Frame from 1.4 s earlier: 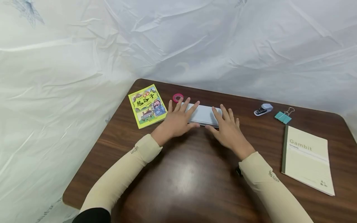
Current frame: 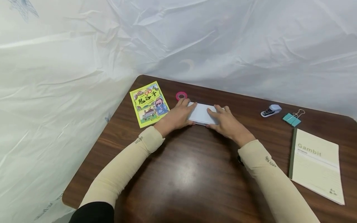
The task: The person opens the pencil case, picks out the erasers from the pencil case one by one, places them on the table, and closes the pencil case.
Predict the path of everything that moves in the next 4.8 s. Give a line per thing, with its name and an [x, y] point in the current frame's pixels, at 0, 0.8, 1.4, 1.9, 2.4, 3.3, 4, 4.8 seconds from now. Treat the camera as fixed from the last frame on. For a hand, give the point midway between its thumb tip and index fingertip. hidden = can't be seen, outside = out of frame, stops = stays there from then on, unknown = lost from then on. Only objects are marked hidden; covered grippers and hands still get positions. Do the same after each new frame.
white hinged pencil case: [203, 114] [203, 114] [202, 114] [204, 110] [205, 107] stops
left hand: [197, 113] [189, 108] [185, 111] stops
right hand: [209, 117] [216, 115] [225, 109] [233, 100] [229, 100] [226, 105] [223, 111] [220, 112]

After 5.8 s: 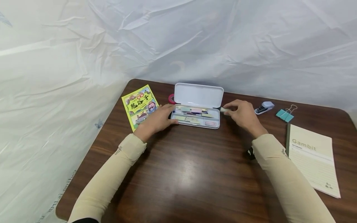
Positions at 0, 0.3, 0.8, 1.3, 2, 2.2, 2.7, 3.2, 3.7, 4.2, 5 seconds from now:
pale green eraser: [225, 110] [230, 113] [231, 115] [230, 116] hidden hidden hidden hidden hidden hidden [231, 116]
pale green eraser: [207, 115] [207, 115] [207, 115] [207, 115] [207, 115] [207, 115] [207, 115] [207, 115] [206, 115] [208, 115] [228, 113]
right hand: [227, 110] [231, 113] [231, 115] [230, 112] [210, 114] [210, 115] [210, 115] [209, 115] [210, 116] [211, 116] [231, 113]

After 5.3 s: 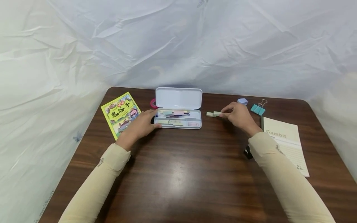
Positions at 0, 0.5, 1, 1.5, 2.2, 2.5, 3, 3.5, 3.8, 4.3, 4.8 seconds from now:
pale green eraser: [218, 113] [224, 116] stops
right hand: [222, 114] [228, 117] [229, 118] [228, 117] [205, 116] [192, 119] [180, 123] stops

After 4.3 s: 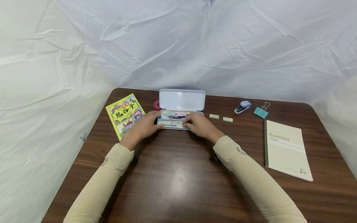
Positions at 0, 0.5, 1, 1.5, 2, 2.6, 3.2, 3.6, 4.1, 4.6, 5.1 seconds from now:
pale green eraser: [180, 124] [181, 124] [181, 123] [182, 123] [192, 121] [212, 121] [212, 124] [213, 124] hidden hidden hidden
right hand: [183, 126] [183, 126] [184, 126] [185, 125] [196, 122] [216, 121] [217, 124] [216, 125] [204, 122] [197, 125] [197, 126]

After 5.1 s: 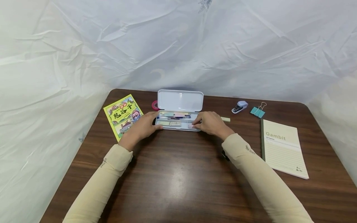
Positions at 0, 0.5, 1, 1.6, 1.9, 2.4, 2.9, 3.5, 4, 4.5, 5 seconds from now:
pink eraser: [192, 126] [193, 126] [204, 122] [224, 126] stops
right hand: [194, 126] [193, 127] [206, 122] [226, 127] [226, 127] [225, 126] [204, 122] [179, 124] [176, 125] stops

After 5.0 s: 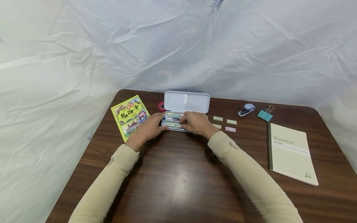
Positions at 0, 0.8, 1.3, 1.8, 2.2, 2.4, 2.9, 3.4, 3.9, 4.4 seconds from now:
off-white eraser: [179, 126] [186, 127] [206, 126] [214, 132] stops
right hand: [181, 126] [187, 124] [209, 126] [217, 133] [216, 133] [216, 134] [207, 126] [181, 123] [174, 124] [173, 125]

